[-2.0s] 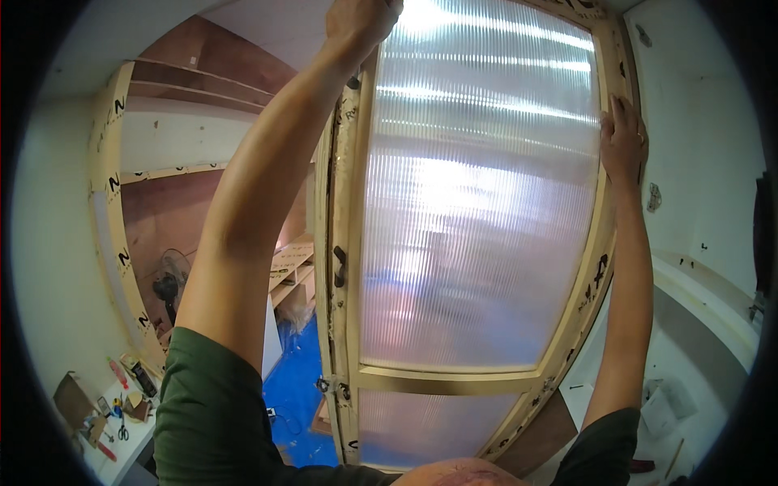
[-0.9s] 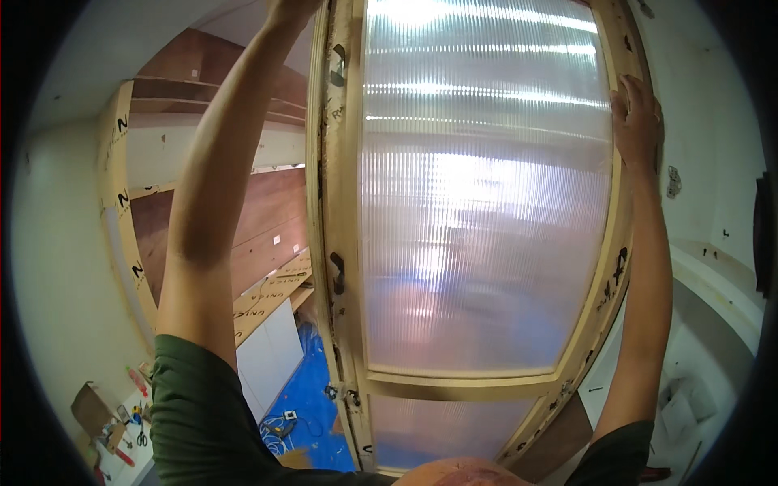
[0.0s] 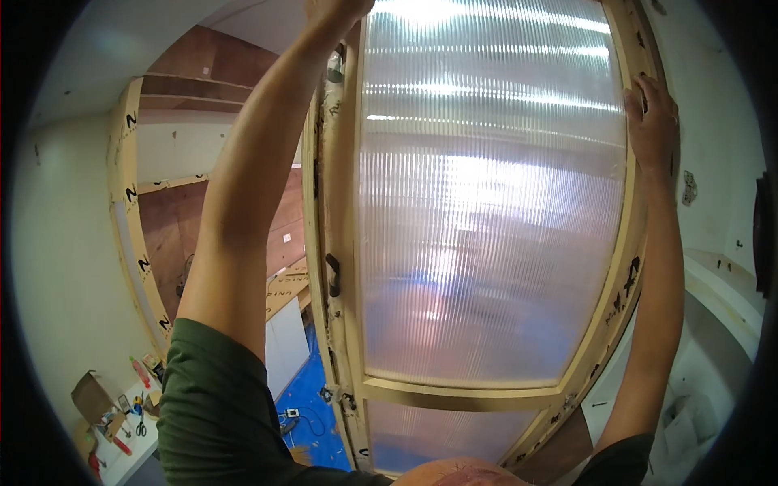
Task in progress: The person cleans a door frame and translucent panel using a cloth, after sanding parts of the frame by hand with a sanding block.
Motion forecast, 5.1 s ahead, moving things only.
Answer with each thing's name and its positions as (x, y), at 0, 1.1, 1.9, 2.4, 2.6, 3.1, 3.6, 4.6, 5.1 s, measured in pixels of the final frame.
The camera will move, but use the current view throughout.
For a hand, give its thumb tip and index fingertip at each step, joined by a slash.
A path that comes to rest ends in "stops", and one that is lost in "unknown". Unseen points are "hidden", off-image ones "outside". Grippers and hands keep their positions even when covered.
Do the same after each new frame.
small wooden block tool (sanding block or hand plane): hidden (360, 5) (351, 10) (345, 14) (357, 15) hidden hidden hidden hidden
left hand: outside (374, 13)/outside outside (370, 4)/(354, 0) (370, 21)/(352, 3) outside outside outside outside

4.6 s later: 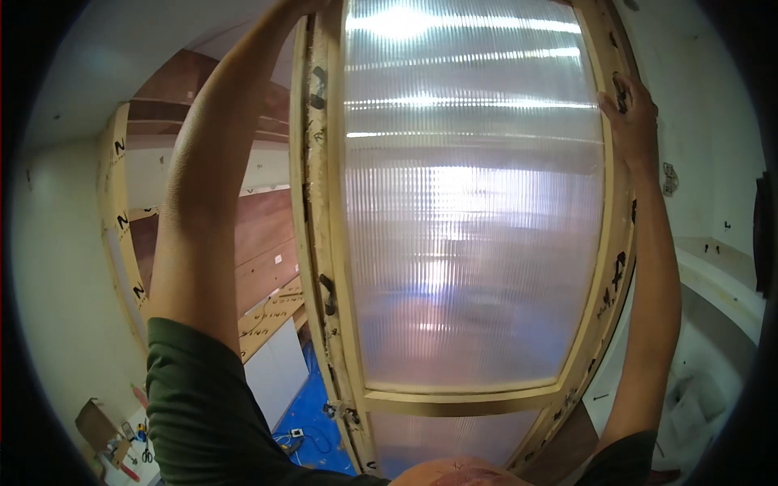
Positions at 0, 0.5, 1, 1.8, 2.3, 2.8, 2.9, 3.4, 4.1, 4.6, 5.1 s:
small wooden block tool (sanding block or hand plane): hidden hidden hidden hidden hidden (650, 69) (662, 76) (266, 59) (294, 55) (355, 47) outside
left hand: outside outside outside outside outside (634, 73)/(650, 57) (634, 59)/(663, 55) (276, 66)/(277, 59) (317, 70)/(283, 53) (346, 103)/(336, 50) (335, 112)/(309, 73)
right hand: (603, 94)/(620, 76) (602, 92)/(620, 72) (594, 91)/(612, 70) (603, 93)/(618, 72) (601, 95)/(619, 75) (601, 99)/(622, 73) (607, 99)/(630, 75) outside (346, 4)/outside (330, 29)/(341, 31) outside

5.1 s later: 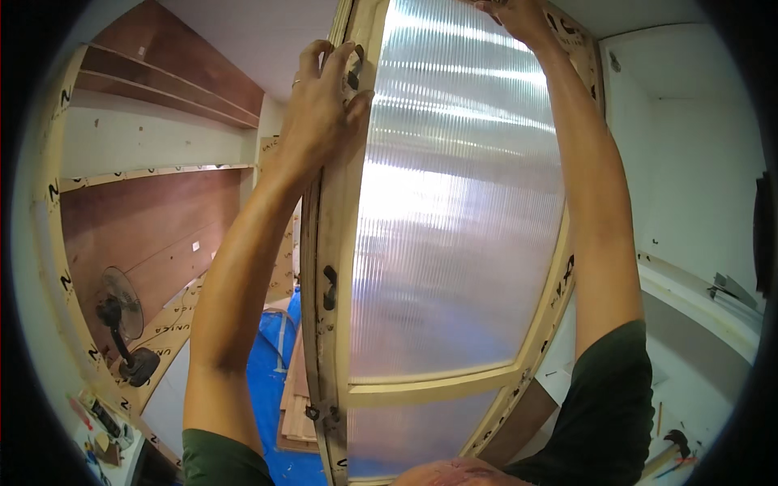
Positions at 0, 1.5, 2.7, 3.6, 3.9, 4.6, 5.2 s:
left hand: (364, 97)/(348, 50) (370, 102)/(333, 52) (368, 98)/(332, 54) (366, 86)/(330, 54) (365, 88)/(329, 54) (354, 76)/(330, 54) (356, 77)/(330, 51)
right hand: (483, 9)/outside outside outside outside outside outside outside

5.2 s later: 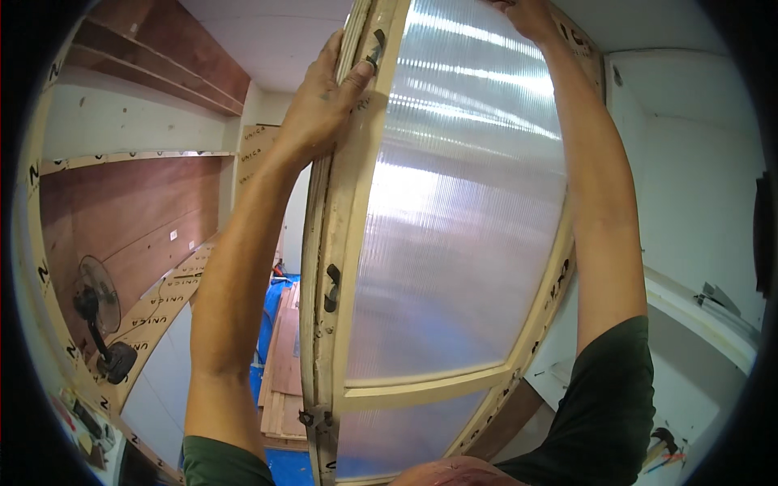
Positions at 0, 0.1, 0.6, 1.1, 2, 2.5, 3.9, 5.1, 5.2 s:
small wooden block tool (sanding block or hand plane): (501, 4) hidden hidden hidden hidden hidden hidden (408, 45) (413, 41)
left hand: (373, 62)/(341, 34) (372, 65)/(338, 37) (375, 66)/(341, 35) (369, 65)/(343, 36) (373, 66)/(340, 37) (375, 70)/(344, 40) (369, 65)/(336, 36) (377, 108)/(422, 20) (373, 93)/(429, 15)
right hand: (500, 1)/outside outside outside outside outside outside outside (377, 36)/(379, 44) (392, 26)/(378, 44)

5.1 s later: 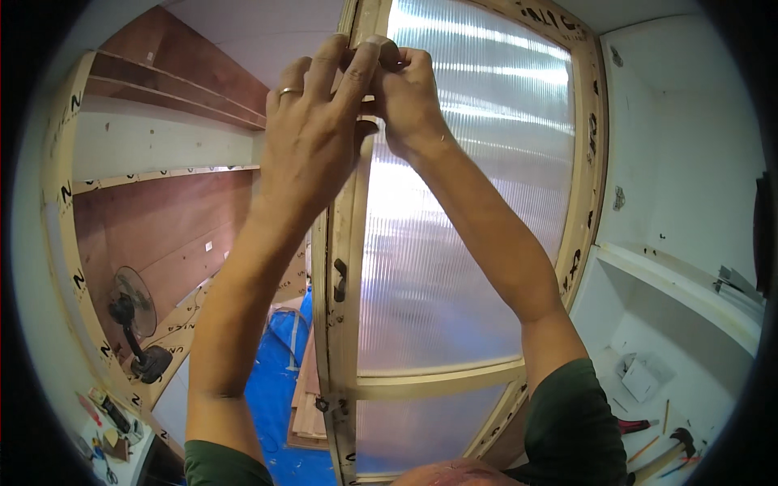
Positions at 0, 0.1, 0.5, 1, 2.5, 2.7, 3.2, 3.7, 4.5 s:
small wooden block tool (sanding block or hand plane): (377, 61) (381, 57) (263, 35) (145, 134) (373, 7) outside hidden hidden outside
left hand: (361, 120)/(377, 39) (356, 107)/(382, 33) (266, 62)/(242, 18) (154, 142)/(156, 132) (388, 10)/outside (400, 8)/outside outside outside outside
right hand: (350, 57)/(356, 63) (363, 46)/(355, 63) (401, 1)/outside outside (334, 138)/(365, 78) (329, 138)/(363, 82) (328, 135)/(360, 84) (327, 134)/(358, 83) (353, 57)/(379, 30)

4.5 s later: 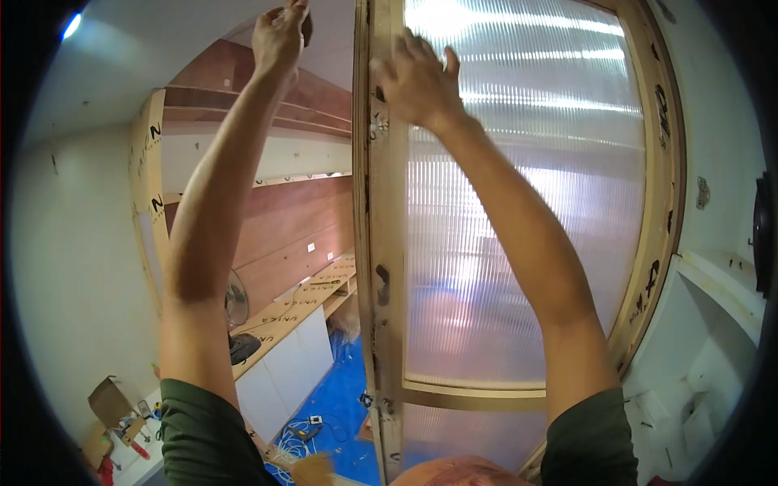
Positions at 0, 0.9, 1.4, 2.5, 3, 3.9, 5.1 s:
small wooden block tool (sanding block or hand plane): (300, 24) (397, 2) hidden (286, 189) (324, 233) (338, 236) (339, 241)
left hand: (293, 3)/(290, 12) (406, 11)/outside outside (266, 185)/(273, 171) (304, 241)/(318, 212) (322, 245)/(336, 214) (315, 251)/(337, 219)
right hand: (373, 67)/(396, 34) (360, 123)/(371, 77) (354, 121)/(374, 74) (397, 12)/(407, 8) outside outside outside

